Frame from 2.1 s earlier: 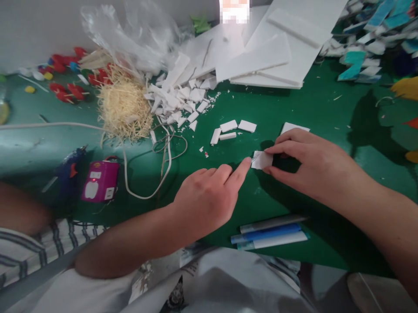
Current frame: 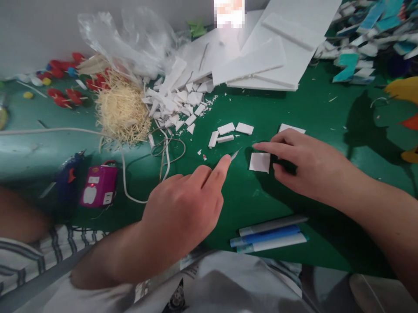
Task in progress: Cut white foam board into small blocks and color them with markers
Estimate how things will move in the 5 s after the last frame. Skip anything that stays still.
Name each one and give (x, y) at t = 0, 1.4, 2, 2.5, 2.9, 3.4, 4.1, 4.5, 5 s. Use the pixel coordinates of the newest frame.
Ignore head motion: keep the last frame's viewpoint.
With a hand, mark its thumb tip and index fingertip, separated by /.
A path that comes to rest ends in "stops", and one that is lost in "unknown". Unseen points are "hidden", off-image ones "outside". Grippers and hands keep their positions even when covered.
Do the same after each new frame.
yellow utility knife: (217, 173) (230, 187) (229, 188) (229, 188) (229, 189) (227, 191) (224, 195) (222, 197) (220, 197)
small white foam board piece: (260, 162) (251, 162) stops
left hand: (211, 181)/(226, 160) (231, 190)/(246, 170) (227, 191)/(248, 175) (227, 190)/(249, 174) (227, 190)/(249, 174) (219, 194)/(244, 176) (216, 198)/(240, 181) (213, 199)/(238, 183) (209, 201)/(235, 184)
right hand: (274, 161)/(252, 149) (259, 166)/(253, 158) stops

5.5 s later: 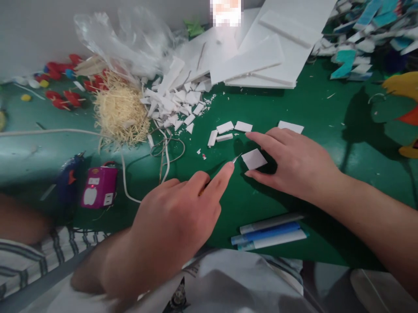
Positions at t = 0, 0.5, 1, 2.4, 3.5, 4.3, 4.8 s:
yellow utility knife: (214, 179) (220, 181) (224, 179) (221, 182) (217, 187) (215, 189) (218, 190)
left hand: (208, 186)/(229, 166) (221, 183)/(240, 164) (224, 181)/(242, 163) (219, 185)/(237, 166) (210, 192)/(233, 171) (217, 189)/(236, 170) (221, 191)/(240, 171)
right hand: (250, 166)/(245, 137) (259, 164)/(245, 137) (257, 163)/(243, 139) (255, 164)/(254, 158) (259, 166)/(252, 159) (259, 166)/(248, 154) (254, 168)/(249, 152)

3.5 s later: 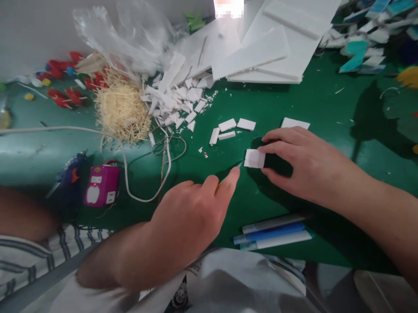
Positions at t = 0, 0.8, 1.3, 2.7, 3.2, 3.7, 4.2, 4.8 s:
yellow utility knife: (219, 186) (217, 188) (221, 190) (213, 186) (229, 191) (230, 189) stops
left hand: (212, 191)/(235, 170) (219, 188)/(239, 169) (224, 191)/(243, 170) (214, 183)/(234, 164) (229, 189)/(250, 169) stops
right hand: (263, 164)/(255, 157) (263, 164)/(251, 153) (257, 167)/(252, 150) (259, 165)/(249, 150) (260, 164)/(252, 153) stops

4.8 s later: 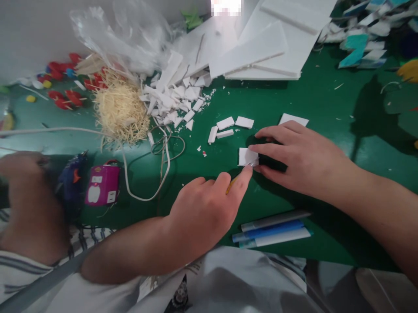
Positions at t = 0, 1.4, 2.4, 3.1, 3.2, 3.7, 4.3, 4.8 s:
yellow utility knife: (230, 186) (230, 185) (221, 189) (220, 188) (221, 189) (206, 206) stops
left hand: (225, 188)/(249, 168) (224, 188)/(249, 169) (211, 194)/(236, 176) (203, 198)/(236, 182) (208, 200)/(235, 183) (248, 157)/(243, 154) (265, 167)/(249, 161) (259, 167)/(246, 165)
right hand: (258, 161)/(249, 153) (256, 159)/(247, 153) (255, 160)/(248, 154) (258, 156)/(247, 147) (258, 155)/(246, 146) (265, 153)/(247, 139) (262, 158)/(252, 127) (256, 164)/(248, 139)

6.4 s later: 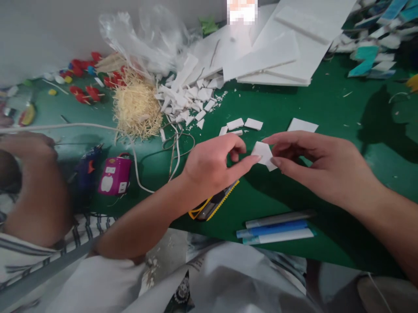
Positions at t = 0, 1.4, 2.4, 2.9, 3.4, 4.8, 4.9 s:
left hand: (256, 162)/(240, 160) (230, 172)/(247, 158) (234, 174)/(251, 158) (232, 174)/(249, 155) (233, 173)/(249, 154) (226, 184)/(245, 165) (225, 185)/(245, 166)
right hand: (272, 158)/(259, 147) (266, 163)/(261, 148) (262, 159)/(256, 151) (261, 159)/(257, 149) (260, 158)/(254, 144) (258, 157)/(252, 154) (258, 157)/(253, 155)

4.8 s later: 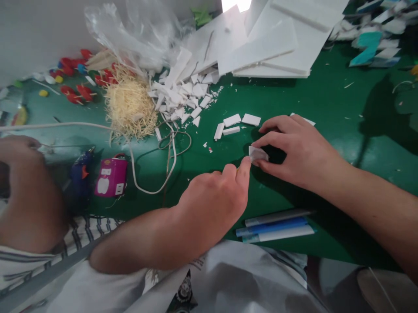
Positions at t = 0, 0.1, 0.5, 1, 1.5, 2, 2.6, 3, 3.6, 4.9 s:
yellow utility knife: hidden hidden (230, 180) (235, 179) (224, 205) stops
small white foam board piece: (258, 156) (258, 156) (258, 156) (266, 145) (260, 157) (266, 161) (267, 160) (310, 109) (343, 90) (258, 138)
tiny white foam offcut: hidden hidden hidden hidden hidden (258, 161) (257, 157) (254, 151) hidden hidden
left hand: (223, 183)/(243, 163) (223, 183)/(243, 163) (218, 190)/(241, 167) (228, 192)/(245, 176) (258, 156)/(254, 156) (269, 161)/(256, 158) (262, 151)/(250, 152) (251, 150)/(252, 153) (289, 144)/(298, 147) (253, 139)/(258, 127)
right hand: (256, 154)/(250, 150) (256, 154)/(251, 151) (255, 156)/(254, 151) (265, 147)/(256, 140) (264, 159)/(246, 135) (264, 160)/(257, 130) (266, 154)/(262, 135) (302, 111)/(320, 88) (337, 98)/(352, 78) (272, 148)/(265, 126)

